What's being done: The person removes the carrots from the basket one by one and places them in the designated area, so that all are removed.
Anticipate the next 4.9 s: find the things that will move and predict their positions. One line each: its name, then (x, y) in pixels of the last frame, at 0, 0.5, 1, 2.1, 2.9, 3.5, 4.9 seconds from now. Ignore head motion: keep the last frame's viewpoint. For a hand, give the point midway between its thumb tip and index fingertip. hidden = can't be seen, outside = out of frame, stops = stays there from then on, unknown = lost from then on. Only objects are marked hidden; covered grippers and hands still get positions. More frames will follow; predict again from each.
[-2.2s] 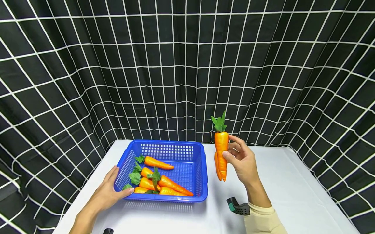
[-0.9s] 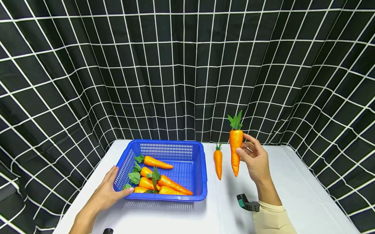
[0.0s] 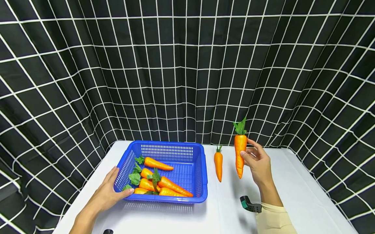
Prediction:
orange carrot with ruffled light-green leaves: (240, 151) (241, 152) (241, 154) (239, 157) (237, 162) (236, 165) (233, 165)
right hand: (248, 146) (249, 147) (248, 149) (246, 153) (244, 158) (242, 161) (242, 162)

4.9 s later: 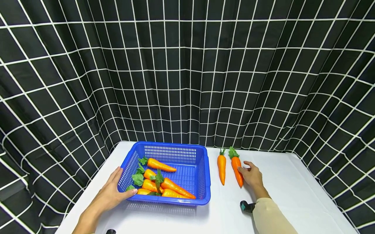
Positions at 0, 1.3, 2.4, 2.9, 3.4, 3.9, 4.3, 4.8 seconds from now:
right hand: (245, 165) (259, 159) (262, 149) (256, 148) (248, 147) (234, 145) (221, 145) (209, 143)

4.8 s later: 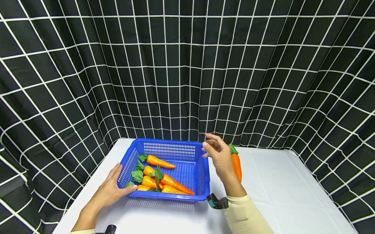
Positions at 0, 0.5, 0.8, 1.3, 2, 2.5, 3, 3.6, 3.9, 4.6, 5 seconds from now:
right hand: (208, 140) (197, 140) (194, 141) (190, 140) (181, 145) (174, 154) (171, 164) (169, 174) (168, 178) (172, 182) (171, 179)

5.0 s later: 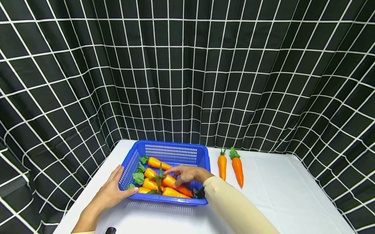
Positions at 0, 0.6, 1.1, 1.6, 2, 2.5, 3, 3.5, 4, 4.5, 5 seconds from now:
orange carrot with long pointed leaves: (176, 185) (174, 178) (173, 170) (176, 163) (178, 160) (182, 159) (190, 160) (197, 163) (206, 162) (218, 160) (231, 158)
right hand: (172, 182) (170, 171) (171, 162) (176, 153) (179, 151) (184, 149) (191, 150) (200, 151) (211, 151) (224, 149) (238, 146)

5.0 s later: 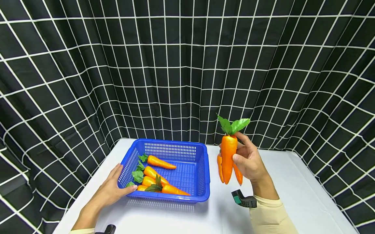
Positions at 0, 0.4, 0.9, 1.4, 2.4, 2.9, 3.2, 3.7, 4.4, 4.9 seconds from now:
orange carrot with long pointed leaves: (228, 155) (239, 154) (249, 153) (259, 152) (262, 157) (260, 162) (258, 165) (256, 167) (254, 170) (254, 170)
right hand: (235, 144) (245, 142) (256, 141) (267, 140) (269, 147) (266, 153) (263, 155) (260, 158) (257, 163) (259, 164)

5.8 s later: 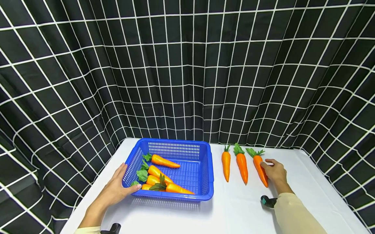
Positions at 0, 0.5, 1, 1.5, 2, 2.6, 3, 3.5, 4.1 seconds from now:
right hand: (269, 162) (273, 153) (279, 144) (279, 138) (275, 133) (261, 130) (245, 127) (228, 126) (212, 127)

